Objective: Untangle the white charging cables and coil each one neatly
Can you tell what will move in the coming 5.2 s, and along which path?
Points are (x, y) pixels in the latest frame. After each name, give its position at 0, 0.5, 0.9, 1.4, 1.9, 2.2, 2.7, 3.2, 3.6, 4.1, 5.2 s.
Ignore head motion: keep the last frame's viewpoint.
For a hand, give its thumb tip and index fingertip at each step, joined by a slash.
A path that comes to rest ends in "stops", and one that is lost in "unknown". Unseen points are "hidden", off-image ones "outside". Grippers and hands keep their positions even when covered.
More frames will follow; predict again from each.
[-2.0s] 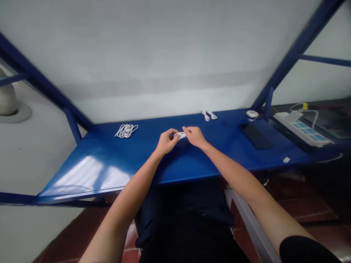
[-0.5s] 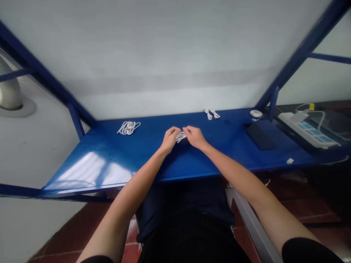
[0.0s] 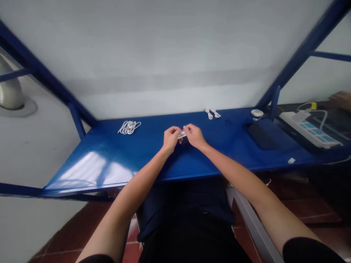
white charging cable: (182, 134) (185, 134) (187, 136) (189, 137) (193, 139) (193, 138) (188, 130) (186, 129) (196, 134) (193, 136) (192, 135)
black twist tie: hidden hidden hidden hidden hidden hidden hidden (234, 118) (203, 126) hidden hidden
left hand: (181, 131)/(180, 132) (187, 131)/(184, 135) (186, 130)/(184, 138) (192, 140)/(188, 139) (194, 141)/(191, 135) (194, 140)/(191, 140) (187, 134)/(184, 139) (185, 132)/(182, 138) (194, 137)/(191, 141) (192, 139)/(187, 139) (191, 138)/(188, 138)
right hand: (184, 127)/(184, 132) (183, 126)/(189, 133) (184, 128)/(188, 136) (184, 130)/(193, 139) (187, 133)/(195, 139) (188, 130)/(195, 138) (225, 122)/(225, 122) (231, 117)/(228, 119) (202, 123)/(204, 126) (194, 131)/(194, 135) (192, 132)/(192, 136)

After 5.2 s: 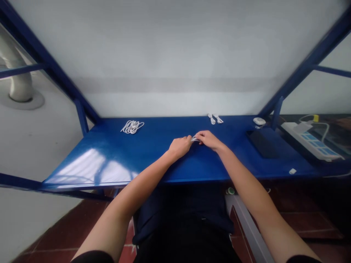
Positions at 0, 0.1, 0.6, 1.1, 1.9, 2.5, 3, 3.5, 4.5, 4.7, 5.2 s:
white charging cable: (194, 139) (193, 138) (188, 131) (190, 133) (191, 131) (192, 132) (192, 133) stops
left hand: (193, 141)/(189, 141) (192, 141)/(189, 141) (187, 131)/(186, 138) (188, 135)/(187, 139) (190, 134)/(189, 141) (192, 132)/(189, 139) (192, 136)/(191, 139) stops

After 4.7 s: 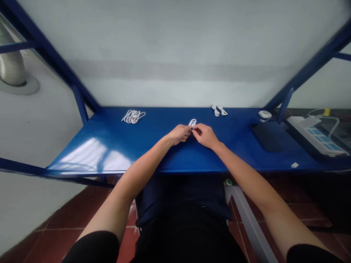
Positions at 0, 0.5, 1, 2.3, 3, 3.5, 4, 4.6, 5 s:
left hand: (194, 125)/(190, 131) (193, 126)/(190, 132) (191, 125)/(190, 131) (192, 125)/(188, 131) (191, 125)/(187, 132) (192, 127)/(190, 131) (191, 131)/(191, 128) (186, 131)/(185, 125) (183, 136)/(175, 119)
right hand: (193, 131)/(192, 132) (192, 130)/(195, 133) (192, 131)/(192, 130) (193, 129)/(193, 130) (193, 131)/(192, 128) (191, 129)/(195, 132) (196, 128)/(194, 127) (196, 126)/(196, 123) (198, 132)/(203, 120)

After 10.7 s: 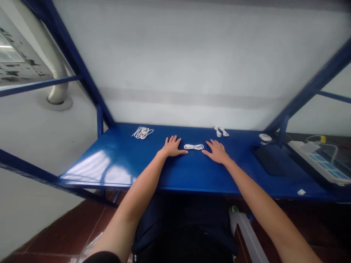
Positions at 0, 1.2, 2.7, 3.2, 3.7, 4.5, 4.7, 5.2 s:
white charging cable: (194, 147) (194, 147) (194, 147) (194, 147) (198, 140) (214, 130) stops
black twist tie: (194, 147) (194, 147) (194, 147) (194, 147) (199, 140) hidden hidden hidden

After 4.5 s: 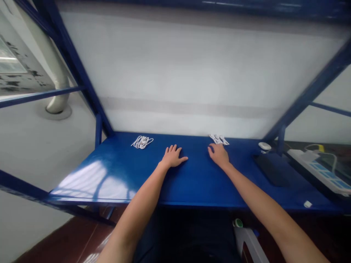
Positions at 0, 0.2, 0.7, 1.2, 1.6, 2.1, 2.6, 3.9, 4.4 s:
white charging cable: (145, 142) (145, 142) (147, 142) (169, 146) (167, 146) (167, 146) (185, 150) (198, 158) (196, 163)
white charging cable: (137, 142) (137, 142) (137, 142) (152, 146) (148, 144) (130, 142) stops
left hand: (188, 157)/(180, 147) (169, 146)/(161, 141) (151, 145)/(152, 146) (171, 149)/(170, 149) (168, 149)/(161, 142) (151, 143)/(146, 141) (182, 152)/(185, 153) (193, 163)/(197, 159) (190, 159)/(192, 157)
right hand: (210, 147)/(209, 145) (208, 153)/(207, 152) (208, 154)/(207, 155) (208, 154)/(207, 155) (208, 154)/(207, 156) (208, 154)/(207, 156) (208, 154)/(207, 155) (200, 160)/(197, 154) (198, 161)/(199, 163)

